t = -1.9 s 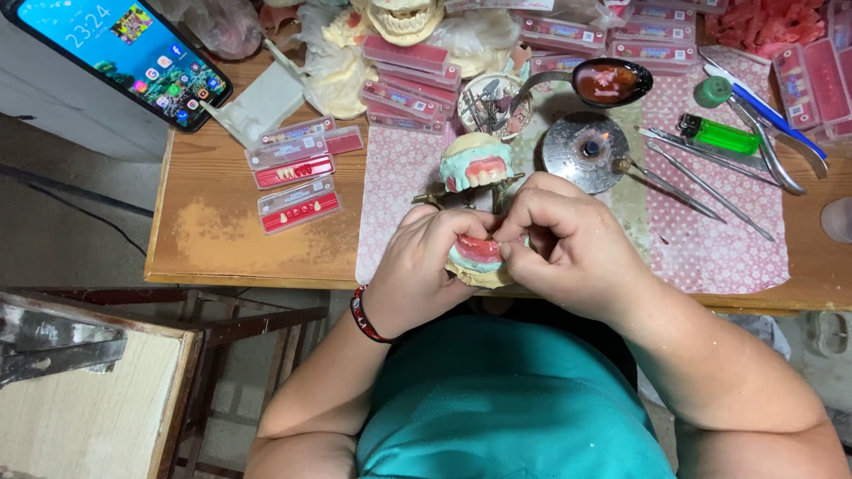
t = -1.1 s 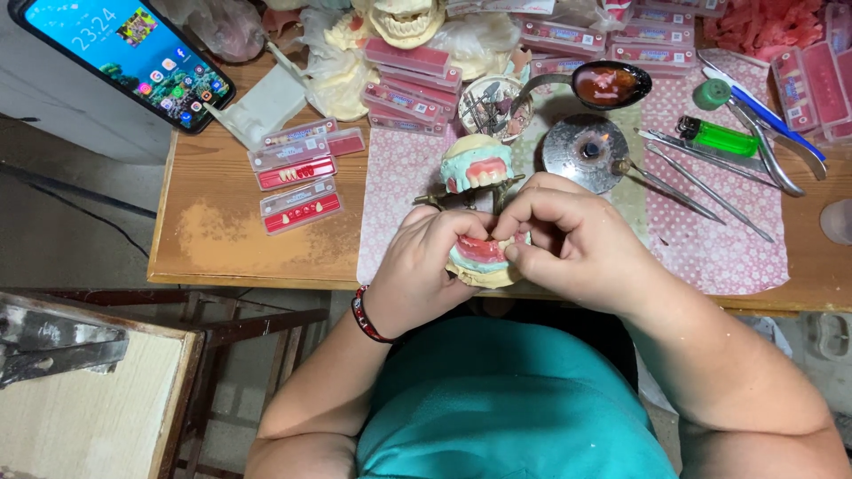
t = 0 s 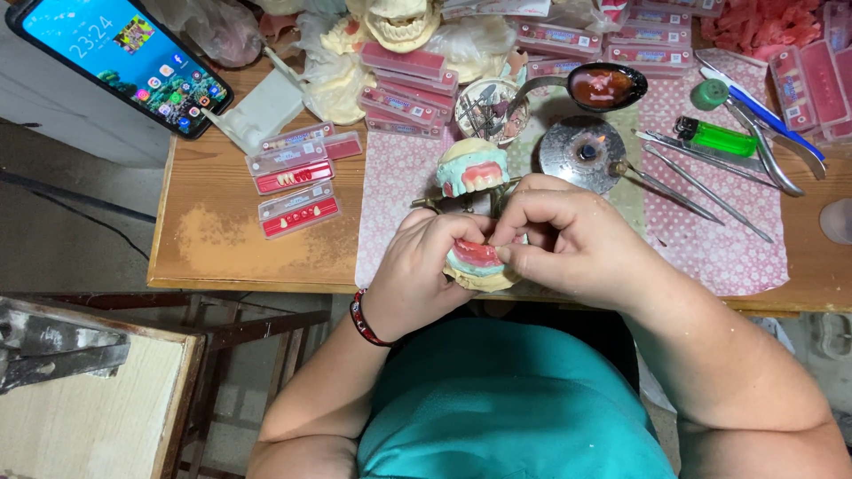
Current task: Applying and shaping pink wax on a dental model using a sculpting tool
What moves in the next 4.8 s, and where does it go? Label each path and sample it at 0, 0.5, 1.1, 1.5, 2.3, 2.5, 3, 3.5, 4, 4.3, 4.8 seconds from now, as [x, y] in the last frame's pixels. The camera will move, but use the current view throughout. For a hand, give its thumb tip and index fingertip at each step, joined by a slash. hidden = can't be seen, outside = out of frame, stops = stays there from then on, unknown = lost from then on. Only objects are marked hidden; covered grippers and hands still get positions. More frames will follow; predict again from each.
dental model on hinged articulator: [477, 216] [478, 219] [479, 224] [487, 234] [481, 208] [480, 205] [488, 225] [478, 233] stops
left hand: [498, 271]/[475, 239] [503, 293]/[465, 235] [450, 179]/[477, 137] [465, 207]/[494, 166] [446, 169]/[482, 139] [446, 162]/[481, 135] [453, 175]/[483, 144] [426, 183]/[450, 136] [497, 329]/[471, 266] [512, 310]/[475, 263] [504, 300]/[475, 262]
right hand: [502, 257]/[501, 252] [529, 249]/[513, 218] [486, 294]/[540, 179] [495, 302]/[544, 184] [501, 267]/[536, 169] [498, 258]/[530, 169] [500, 291]/[539, 215] [517, 294]/[531, 234] [500, 281]/[493, 270] stops

